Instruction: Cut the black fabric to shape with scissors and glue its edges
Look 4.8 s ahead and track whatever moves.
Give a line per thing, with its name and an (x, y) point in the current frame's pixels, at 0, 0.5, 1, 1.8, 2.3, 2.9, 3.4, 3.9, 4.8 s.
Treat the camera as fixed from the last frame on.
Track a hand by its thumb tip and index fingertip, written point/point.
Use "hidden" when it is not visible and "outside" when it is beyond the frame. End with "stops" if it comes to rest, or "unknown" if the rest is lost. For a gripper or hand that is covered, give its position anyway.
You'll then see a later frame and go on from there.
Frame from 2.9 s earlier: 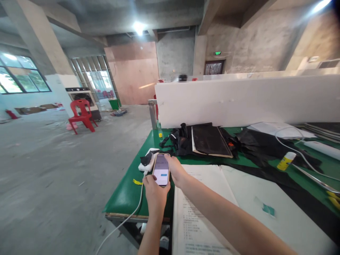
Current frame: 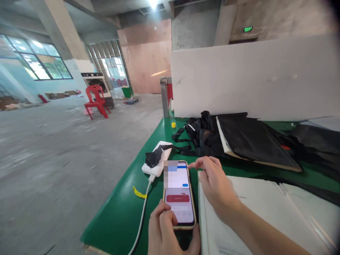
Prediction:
large black fabric sheet: (316, 190) (316, 190) (316, 190) (316, 190) (316, 190) outside outside outside outside
smartphone in a tan case: hidden hidden (178, 193) (182, 195) (189, 193) stops
right hand: (205, 172)/(195, 171) (200, 176)/(194, 185) (207, 172)/(201, 178) unknown

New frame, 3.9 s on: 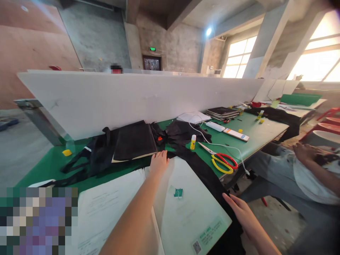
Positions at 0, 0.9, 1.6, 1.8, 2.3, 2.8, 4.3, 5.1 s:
large black fabric sheet: (211, 181) (203, 181) (203, 178) (203, 179) (202, 176) (206, 181) (209, 176) (230, 205)
left hand: (167, 158)/(167, 151) (167, 161)/(169, 155) (172, 161)/(175, 161) (184, 172)/(184, 173) (173, 225)/(172, 203) (175, 175)/(174, 173) (186, 169)/(183, 158) (184, 171)/(185, 162)
right hand: (223, 197)/(220, 201) (182, 151)/(181, 151) (186, 153)/(183, 151) (185, 149)/(183, 150) (186, 142)/(184, 141) (195, 157)/(194, 159) (215, 194)/(212, 190) (237, 208)/(235, 203)

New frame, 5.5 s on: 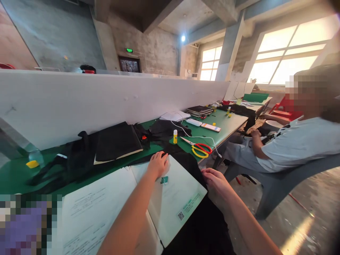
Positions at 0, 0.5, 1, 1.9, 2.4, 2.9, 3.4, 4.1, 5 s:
large black fabric sheet: (195, 171) (188, 164) (180, 167) (184, 173) (190, 180) stops
left hand: (167, 160)/(169, 154) (166, 161)/(167, 155) (166, 161)/(167, 156) (159, 159)/(166, 157) stops
right hand: (204, 172)/(201, 173) (193, 171)/(192, 174) (189, 174)/(181, 172) (203, 189)/(199, 182) (211, 203)/(207, 202) (217, 202)/(211, 198) (219, 206)/(214, 201) (238, 202)/(233, 198) (210, 217)/(208, 203)

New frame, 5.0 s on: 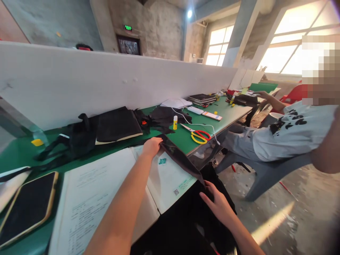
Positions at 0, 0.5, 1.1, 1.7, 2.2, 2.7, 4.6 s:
large black fabric sheet: (187, 164) (186, 162) (183, 160) (183, 158) (182, 159) (185, 164) (185, 164)
red and yellow scissors: (196, 135) (196, 135) (196, 135) (195, 134) (200, 137) (220, 152) (229, 178)
left hand: (159, 144)/(164, 140) (158, 144)/(164, 140) (156, 143)/(164, 136) (151, 136)/(152, 133) (155, 138)/(155, 138) (150, 133)/(151, 130) (180, 186)/(182, 189)
right hand: (203, 193)/(202, 182) (207, 189)/(207, 188) (199, 153)/(197, 153) (195, 135)/(199, 135) (199, 138)/(205, 138) (215, 156)/(216, 152) (231, 187)/(220, 184)

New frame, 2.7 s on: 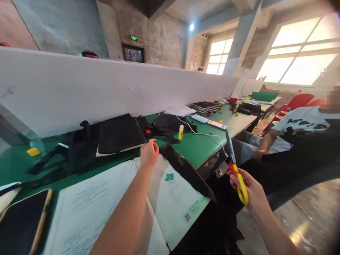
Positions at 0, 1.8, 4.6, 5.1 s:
red and yellow scissors: (235, 170) (266, 218) outside outside
left hand: (156, 146)/(157, 142) (196, 218)/(199, 221) (169, 168)/(169, 169) (169, 168)/(168, 168)
right hand: (232, 177)/(232, 171) (259, 222)/(242, 213) (246, 242)/(240, 219) (255, 223)/(244, 208)

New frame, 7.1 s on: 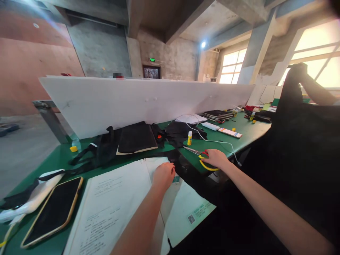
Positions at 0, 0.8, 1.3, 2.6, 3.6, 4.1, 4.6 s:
large black fabric sheet: (199, 184) (199, 184) (197, 181) (203, 165) (199, 167) stops
yellow and white glue stick: (190, 138) (187, 138) (178, 130) (197, 122) (178, 140) (179, 143) (185, 142)
left hand: (173, 169)/(176, 168) (173, 169)/(176, 168) (172, 156)/(170, 156) (174, 147)/(176, 142) (171, 161)/(172, 155) stops
right hand: (203, 160)/(207, 157) (187, 138)/(188, 139) (180, 131)/(175, 131) (195, 122)/(194, 125) (176, 141)/(178, 143) (177, 145)/(181, 146) (184, 143)/(186, 140)

